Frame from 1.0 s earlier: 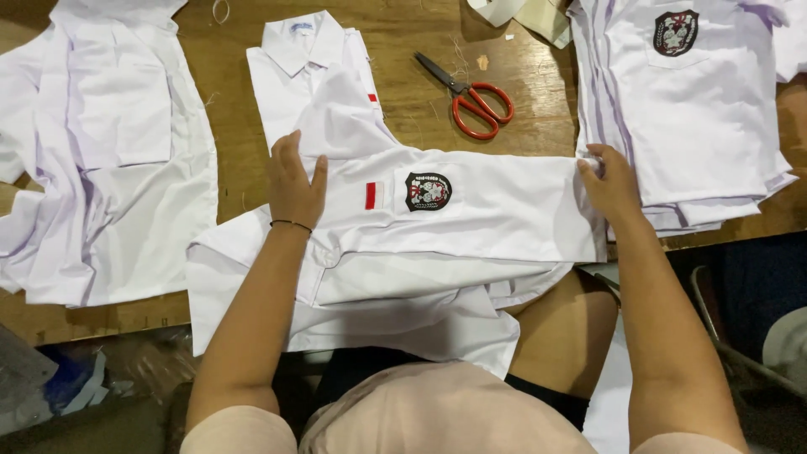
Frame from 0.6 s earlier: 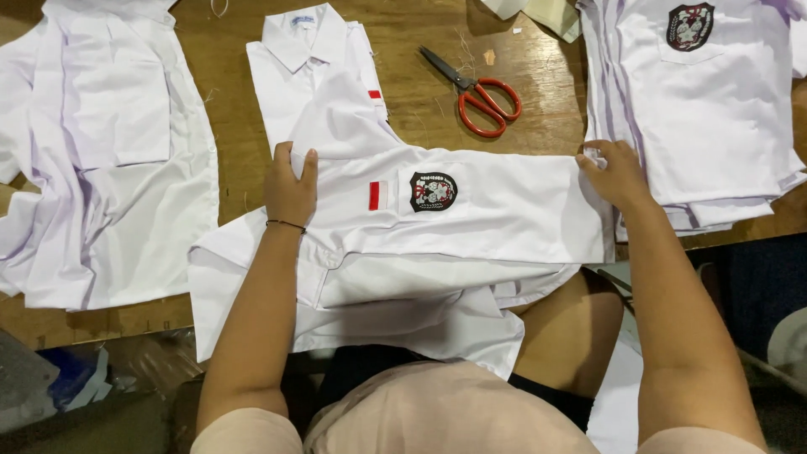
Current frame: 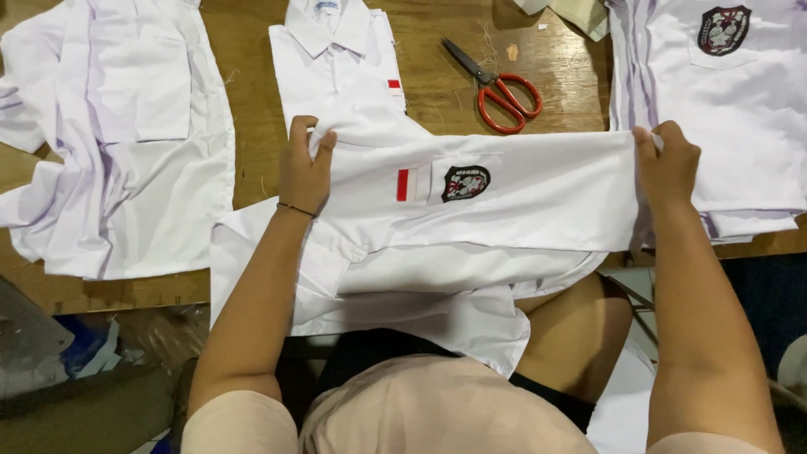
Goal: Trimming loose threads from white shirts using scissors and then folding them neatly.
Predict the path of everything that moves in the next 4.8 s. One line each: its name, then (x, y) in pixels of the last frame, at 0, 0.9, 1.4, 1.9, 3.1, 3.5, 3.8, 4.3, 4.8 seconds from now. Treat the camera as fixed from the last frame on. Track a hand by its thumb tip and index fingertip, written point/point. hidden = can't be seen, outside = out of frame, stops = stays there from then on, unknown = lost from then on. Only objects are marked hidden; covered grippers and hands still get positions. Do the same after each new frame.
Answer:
white shirt with black crest and red flag patch: (435, 233) (437, 222) (427, 231) (432, 233) (428, 219) (417, 224) (414, 227) (427, 230) (424, 228)
left hand: (331, 131)/(320, 131) (313, 153)/(303, 166) (300, 143)/(299, 133) (371, 107)/(330, 73) (313, 55)/(303, 70) (442, 107)/(458, 82) (586, 170)/(583, 139) (611, 202)/(600, 157) (604, 206)/(596, 149)
right hand: (641, 129)/(653, 149) (634, 182)/(635, 194) (619, 209)/(611, 212) (617, 216)/(609, 214) (640, 220)/(637, 228) (622, 211)/(623, 214) (616, 208)/(612, 203) (639, 176)/(637, 182) (607, 171)/(610, 170)

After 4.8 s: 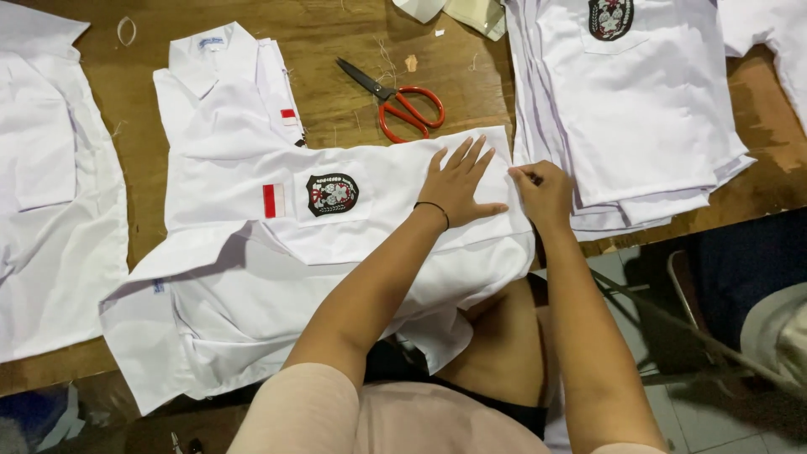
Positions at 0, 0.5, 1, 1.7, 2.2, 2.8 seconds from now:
right hand: (513, 171)/(516, 169) (506, 83)/(502, 95) (505, 140)/(505, 126) (498, 157)/(500, 151) (502, 75)/(499, 97) (507, 191)/(501, 178)

